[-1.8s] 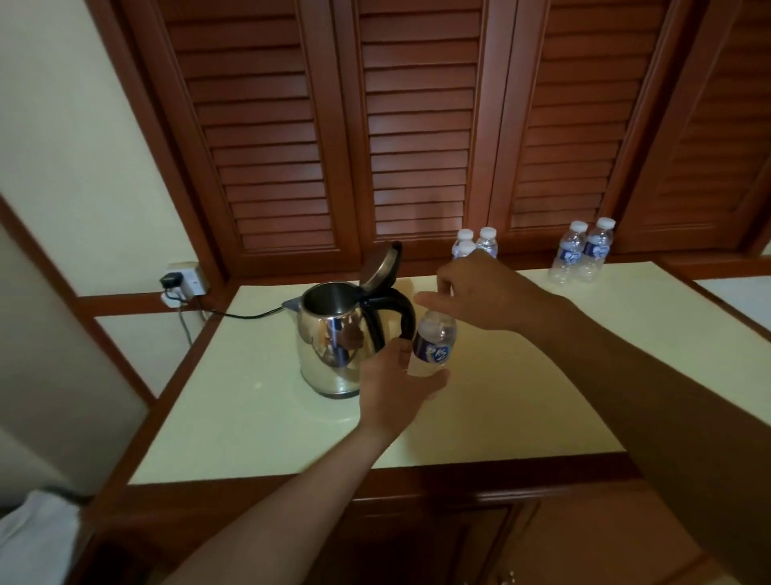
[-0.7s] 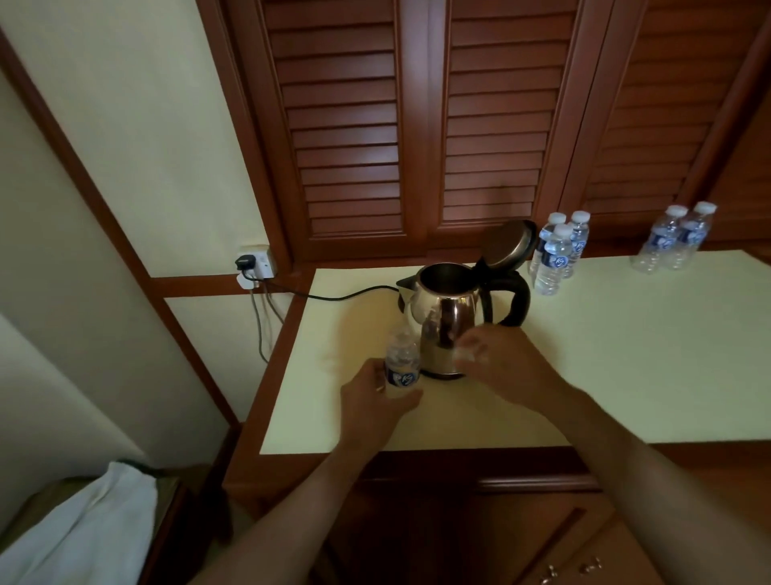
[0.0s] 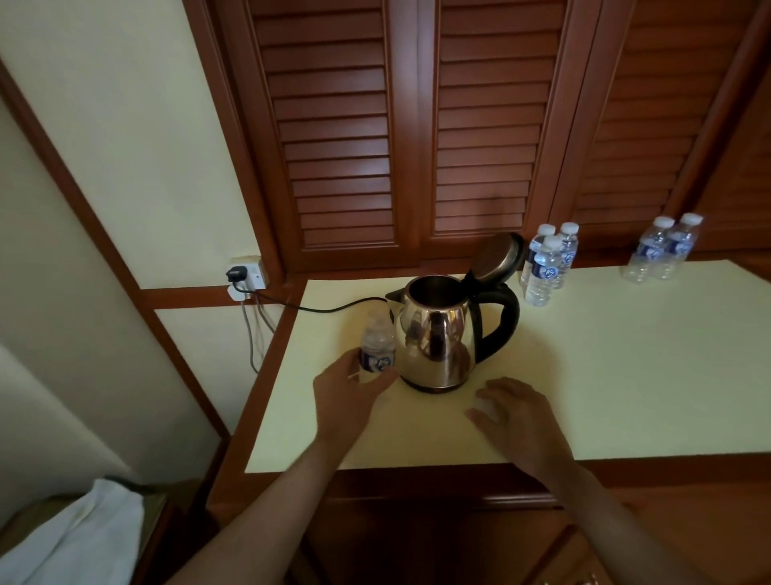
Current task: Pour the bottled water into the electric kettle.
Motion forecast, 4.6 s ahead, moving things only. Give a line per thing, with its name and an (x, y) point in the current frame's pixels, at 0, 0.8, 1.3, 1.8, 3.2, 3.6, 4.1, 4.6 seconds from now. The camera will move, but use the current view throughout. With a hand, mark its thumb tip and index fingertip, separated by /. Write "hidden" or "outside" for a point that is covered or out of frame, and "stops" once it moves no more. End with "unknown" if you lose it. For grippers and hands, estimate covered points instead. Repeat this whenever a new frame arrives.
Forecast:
small clear water bottle with blue label: (377, 351) (375, 286) (374, 283) (372, 285) (375, 274) (378, 271) (383, 268) (388, 260)
left hand: (395, 368)/(380, 360) (376, 310)/(366, 279) (366, 305)/(357, 277) (357, 302)/(355, 274) (356, 287)/(359, 253) (357, 283)/(364, 249) (358, 276)/(368, 246) (367, 259)/(373, 239)
right hand: (472, 417)/(481, 402) (483, 408)/(480, 401) stops

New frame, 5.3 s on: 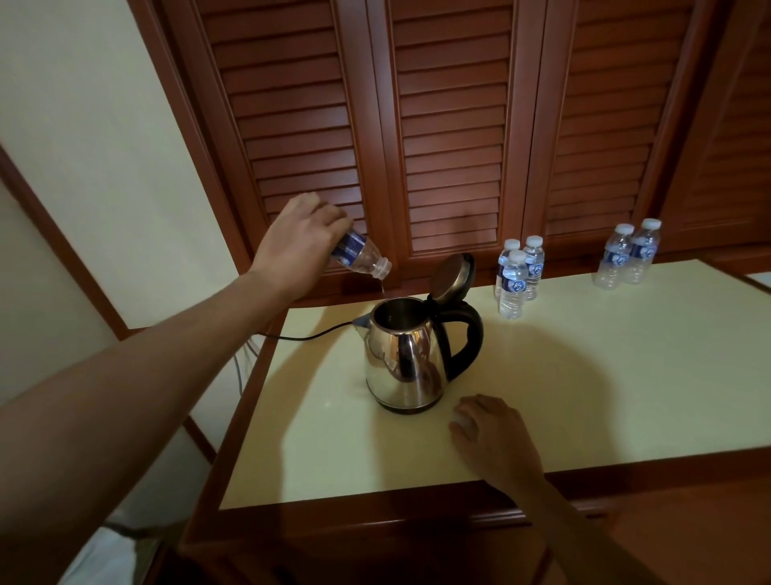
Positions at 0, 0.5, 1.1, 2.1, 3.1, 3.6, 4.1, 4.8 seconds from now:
small clear water bottle with blue label: (354, 251) (367, 291) (357, 389) (370, 405) (505, 393) (652, 332) (668, 281) (660, 264)
white plastic bottle cap: (465, 422) (464, 421) (456, 413) (352, 376) (573, 322) (672, 298) (678, 249) (672, 235)
left hand: (328, 248)/(340, 216) (344, 300)/(353, 270) (377, 410)/(357, 394) (383, 430)/(366, 412) (526, 417)/(512, 400) (683, 365)/(661, 344) (633, 322)/(599, 301) (626, 311)/(596, 294)
right hand: (456, 428)/(458, 415) (454, 426)/(458, 410) (447, 416)/(460, 409) (352, 384)/(345, 369) (505, 366)/(541, 373) (654, 342)/(668, 334) (663, 284)/(679, 277) (659, 265)/(673, 259)

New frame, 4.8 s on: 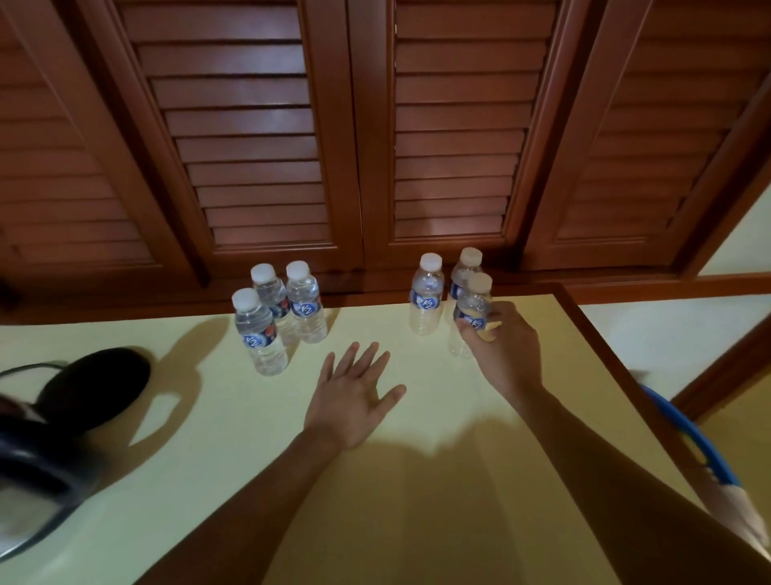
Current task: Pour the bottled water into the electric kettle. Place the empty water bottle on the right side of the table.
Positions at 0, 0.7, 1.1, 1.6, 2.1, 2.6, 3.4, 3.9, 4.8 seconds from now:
small clear water bottle with blue label: (259, 333) (259, 333) (259, 333) (260, 337) (273, 372) (170, 515) outside outside outside
white plastic bottle cap: (246, 299) (246, 299) (246, 299) (248, 303) (264, 331) (95, 403) outside outside hidden
left hand: (400, 387)/(386, 348) (356, 405)/(341, 377) (251, 432)/(222, 393) (253, 431)/(222, 395) (286, 410)/(265, 394) outside/(151, 553) outside outside outside
right hand: (461, 321)/(486, 312) (379, 362)/(398, 343) (256, 339)/(279, 318) (230, 314)/(256, 307) (227, 351)/(265, 343) (51, 503)/(125, 537) outside outside outside/(49, 572)

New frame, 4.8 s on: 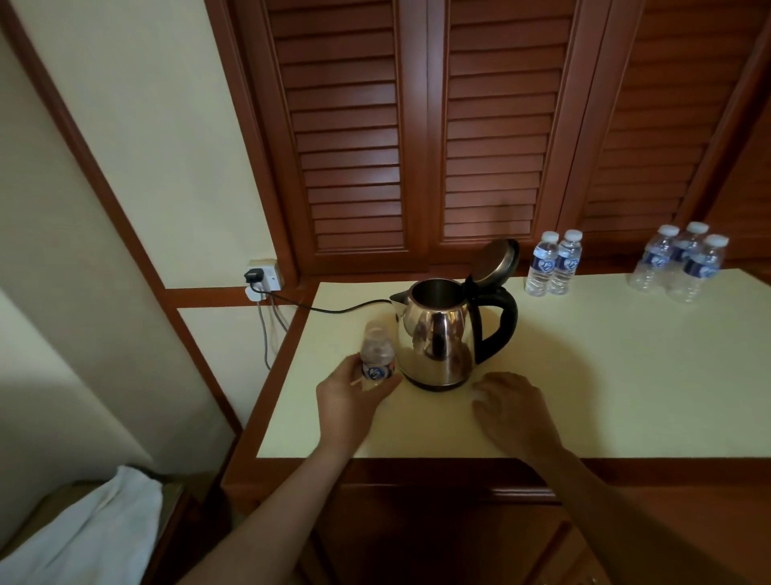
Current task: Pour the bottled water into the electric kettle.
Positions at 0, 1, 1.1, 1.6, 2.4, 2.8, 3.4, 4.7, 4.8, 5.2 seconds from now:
small clear water bottle with blue label: (377, 362) (387, 280) (389, 281) (389, 280) (389, 275) (389, 274) (389, 273) (411, 270) (399, 273) (367, 347)
left hand: (399, 379)/(378, 363) (379, 303)/(374, 275) (380, 303)/(375, 274) (379, 295)/(377, 264) (376, 289)/(377, 260) (377, 286)/(377, 255) (375, 283)/(377, 251) (383, 266)/(400, 238) (377, 284)/(382, 252) (392, 365)/(363, 345)

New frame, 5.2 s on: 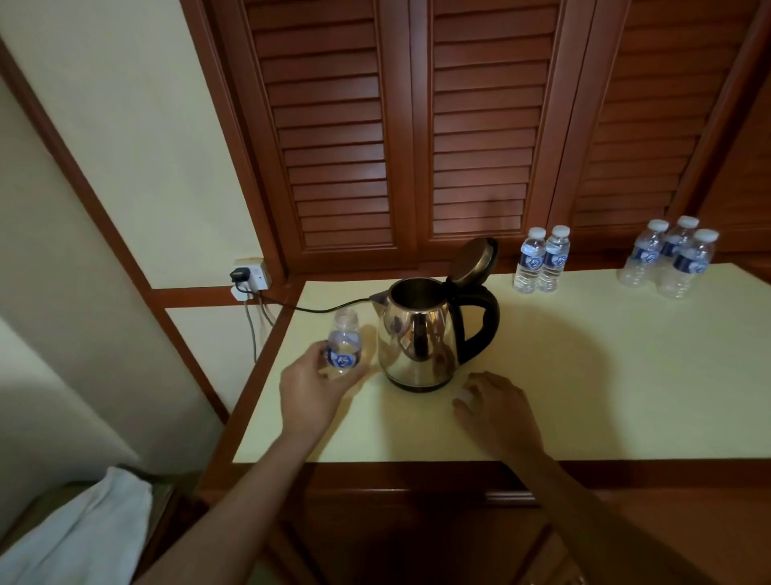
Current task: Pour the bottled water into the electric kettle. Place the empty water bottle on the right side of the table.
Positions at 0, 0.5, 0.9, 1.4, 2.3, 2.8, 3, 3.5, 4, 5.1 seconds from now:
small clear water bottle with blue label: (343, 350) (363, 380) (368, 383) (374, 389) (443, 382) (613, 336) (649, 316) (660, 280) (661, 264) (661, 266)
white plastic bottle cap: (466, 397) (399, 359) (359, 349) (386, 348) (441, 346) (629, 297) (665, 284) (676, 250) (676, 238) (675, 238)
left hand: (369, 369)/(340, 348) (382, 404)/(360, 386) (383, 409)/(363, 384) (387, 413)/(370, 381) (467, 425)/(449, 389) (627, 404)/(589, 344) (624, 387)/(580, 342) (615, 342)/(572, 312) (612, 337)/(570, 308) (603, 329)/(558, 304)
right hand: (459, 401)/(466, 392) (394, 360)/(403, 354) (360, 352)/(349, 336) (338, 353)/(375, 354) (423, 401)/(473, 394) (606, 347)/(629, 327) (642, 327)/(666, 310) (657, 283)/(677, 276) (660, 268)/(682, 264) (559, 235)/(563, 235)

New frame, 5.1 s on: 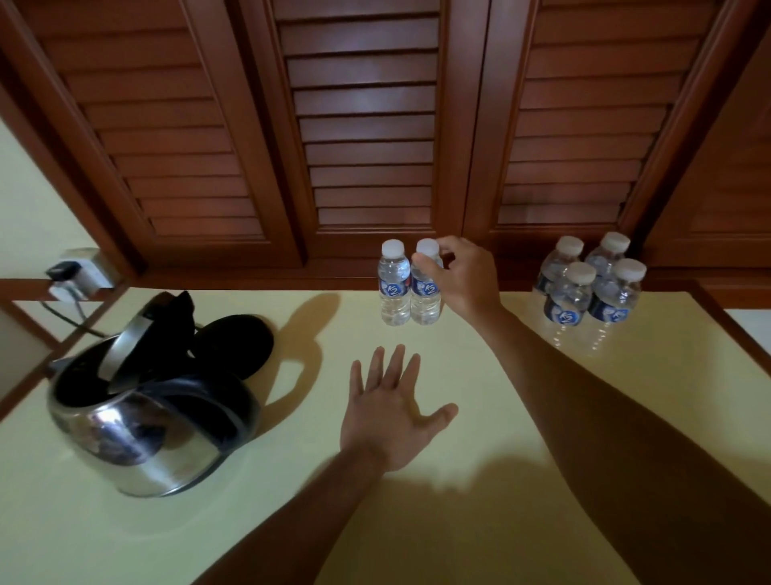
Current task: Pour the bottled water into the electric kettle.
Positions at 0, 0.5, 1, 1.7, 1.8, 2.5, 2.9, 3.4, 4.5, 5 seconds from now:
small clear water bottle with blue label: (425, 285) (441, 338) (287, 432) (24, 526) (34, 530) (65, 478) (45, 471) outside (43, 332) (34, 328)
white plastic bottle cap: (428, 247) (441, 291) (304, 349) outside outside (194, 518) (216, 511) (211, 517) stops
left hand: (452, 404)/(415, 350) (449, 398)/(415, 361) (286, 488)/(276, 448) outside outside (12, 543)/(4, 504) outside/(0, 500) outside outside outside
right hand: (418, 255)/(431, 252) (426, 299)/(447, 299) (174, 394)/(270, 400) outside outside (161, 538)/(193, 511) (181, 528)/(221, 507) (175, 532)/(219, 509) (178, 531)/(216, 508) (168, 537)/(214, 509)

